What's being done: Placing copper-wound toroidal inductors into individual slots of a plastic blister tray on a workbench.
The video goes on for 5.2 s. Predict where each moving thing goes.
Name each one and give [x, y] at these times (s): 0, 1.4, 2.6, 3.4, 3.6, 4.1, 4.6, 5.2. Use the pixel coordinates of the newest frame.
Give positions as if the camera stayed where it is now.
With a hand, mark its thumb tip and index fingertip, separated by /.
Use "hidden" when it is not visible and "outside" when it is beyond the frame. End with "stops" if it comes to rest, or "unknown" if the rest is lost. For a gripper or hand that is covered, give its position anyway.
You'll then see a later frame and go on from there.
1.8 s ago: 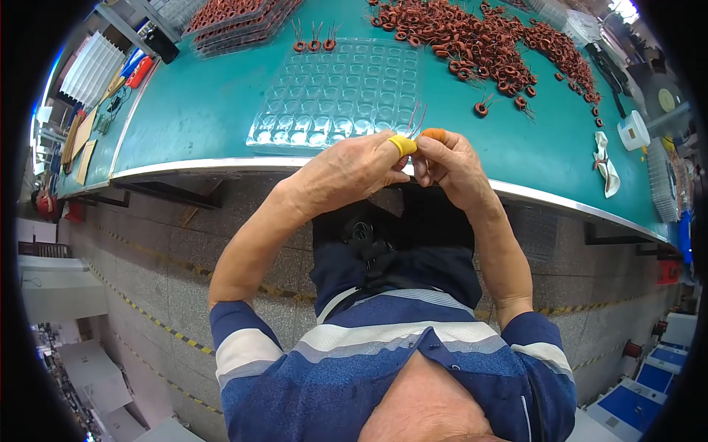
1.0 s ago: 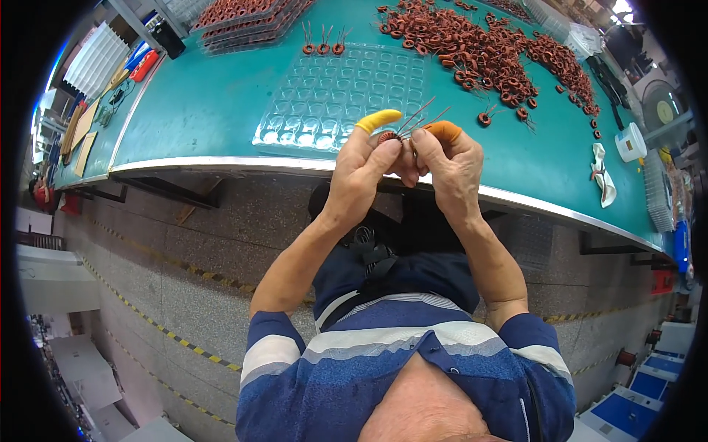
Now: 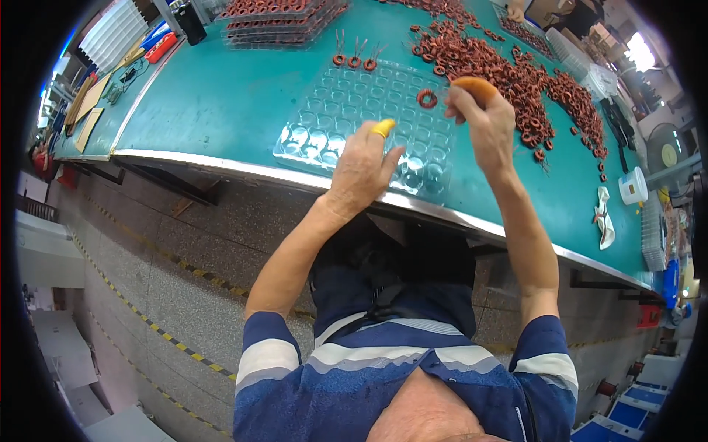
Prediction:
copper-wound toroidal inductor: [427, 99] [395, 71] stops
copper-wound toroidal inductor: hidden [524, 170] [464, 197] [473, 199] [473, 197] [457, 187] [465, 206] [449, 202]
left hand: [402, 151]/[390, 130] [406, 170]/[404, 154] [476, 194]/[475, 180] [466, 194]/[469, 179] [465, 195]/[469, 182] [452, 189]/[453, 165] [456, 206]/[460, 184] [442, 193]/[441, 195]
right hand: [455, 90]/[449, 88] [499, 169]/[511, 157] [484, 176]/[474, 165] [490, 190]/[488, 184] [494, 188]/[485, 181] [493, 188]/[469, 173] [493, 189]/[472, 196] [471, 188]/[457, 191]

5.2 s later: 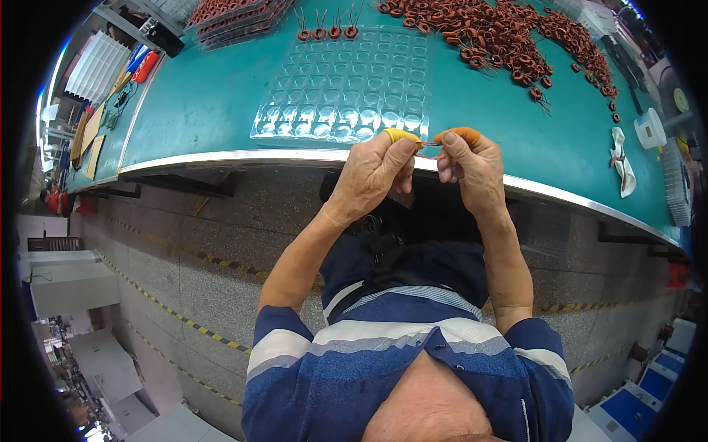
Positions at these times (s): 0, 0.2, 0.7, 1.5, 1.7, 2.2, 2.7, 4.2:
copper-wound toroidal inductor: [405, 148] [406, 152] [409, 152] [420, 166] [419, 170] [416, 163] [417, 153] [370, 21]
left hand: [410, 142]/[417, 146] [410, 147]/[419, 149] [411, 151]/[423, 149] [416, 187]/[420, 160] [406, 186]/[406, 167] [423, 180]/[415, 151] [421, 157]/[427, 132] [367, 112]/[358, 99]
right hand: [448, 133]/[436, 139] [447, 133]/[436, 142] [449, 140]/[439, 140] [443, 151]/[433, 159] [435, 151]/[427, 162] [436, 154]/[438, 159] [449, 144]/[440, 132] [381, 9]/[381, 7]

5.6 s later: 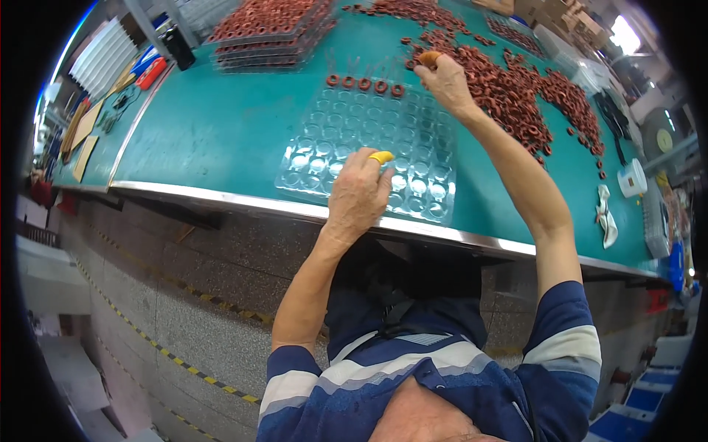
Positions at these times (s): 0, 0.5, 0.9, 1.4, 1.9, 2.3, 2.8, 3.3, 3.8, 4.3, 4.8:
copper-wound toroidal inductor: hidden hidden [515, 124] [442, 174] [465, 191] [453, 188] [437, 185] [429, 189] [428, 209] [423, 207] [417, 200]
left hand: [390, 172]/[384, 159] [385, 172]/[379, 158] [428, 168]/[424, 156] [446, 157]/[458, 167] [466, 180]/[471, 184] [456, 169]/[462, 180] [444, 184]/[450, 176] [447, 198]/[445, 183] [434, 202]/[439, 208] [436, 209]/[441, 202] [428, 200]/[432, 197]
right hand: [416, 68]/[420, 60] [487, 142]/[487, 130] [516, 125]/[519, 110] [473, 193]/[490, 148] [479, 184]/[477, 174] [469, 194]/[477, 190] [467, 176]/[459, 171] [479, 187]/[459, 191] [461, 191]/[449, 197] [449, 203]/[445, 200] [461, 192]/[454, 190]

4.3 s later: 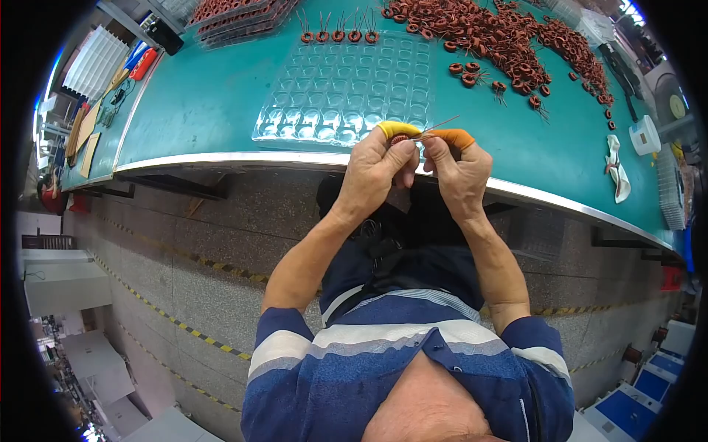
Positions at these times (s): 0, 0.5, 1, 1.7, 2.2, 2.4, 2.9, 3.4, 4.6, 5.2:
copper-wound toroidal inductor: [400, 143] [394, 136] [411, 143] [404, 143] [398, 145] [403, 143] [397, 20] [390, 39] stops
left hand: [411, 141]/[419, 136] [404, 134]/[410, 132] [414, 155]/[416, 133] [414, 153]/[409, 134] [405, 141]/[412, 134] [410, 138]/[414, 135] [368, 118]/[360, 102] [371, 121]/[367, 111] [411, 218]/[401, 211] [398, 242]/[383, 233]
right hand: [426, 136]/[425, 135] [441, 124]/[436, 125] [435, 128]/[426, 137] [431, 134]/[428, 143] [422, 133]/[428, 117] [419, 131]/[424, 116] [409, 13]/[406, 11] [408, 17]/[409, 6] [485, 84]/[487, 70] [484, 84]/[486, 72]

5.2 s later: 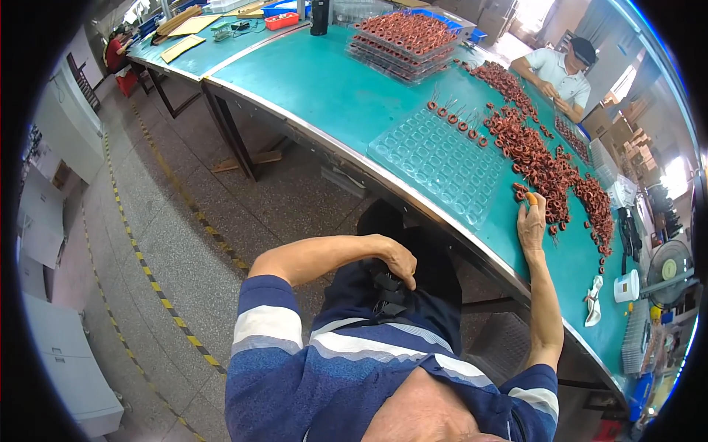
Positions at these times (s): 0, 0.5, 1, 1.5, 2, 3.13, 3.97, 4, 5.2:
copper-wound toroidal inductor: hidden hidden hidden [521, 202] [531, 207] [518, 201] [514, 196] [515, 193] [498, 181]
left hand: [413, 290]/[399, 280] [403, 283]/[397, 275] [407, 261]/[403, 251] [421, 244]/[415, 236] [490, 214]/[491, 215] [476, 214]/[478, 216] [516, 205]/[517, 194] [517, 204]/[518, 192] [501, 187]/[502, 183]
right hand: [524, 206]/[530, 197] [523, 205]/[528, 197] [520, 209]/[524, 200] [527, 204]/[526, 199] [532, 207]/[536, 201] [520, 212]/[519, 206] [521, 194]/[516, 193] stops

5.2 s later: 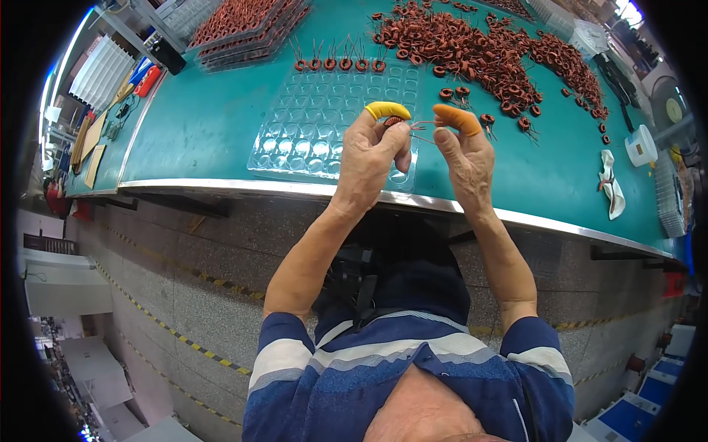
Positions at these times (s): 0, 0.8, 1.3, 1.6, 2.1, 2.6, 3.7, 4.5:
copper-wound toroidal inductor: [393, 125] [401, 136] [387, 146] [387, 146] [402, 153] [386, 147] [395, 157] [391, 148]
left hand: [406, 124]/[408, 116] [413, 142]/[414, 122] [387, 134]/[400, 137] [387, 127]/[402, 148] [408, 154]/[413, 144] [403, 146]/[400, 137] [400, 163]/[403, 144] [399, 152]/[393, 134]
right hand: [438, 128]/[437, 114] [435, 133]/[415, 139] [423, 134]/[414, 125] [433, 133]/[418, 134] [431, 133]/[424, 133] [446, 134]/[433, 138] [422, 142]/[417, 150] [411, 123]/[406, 125]

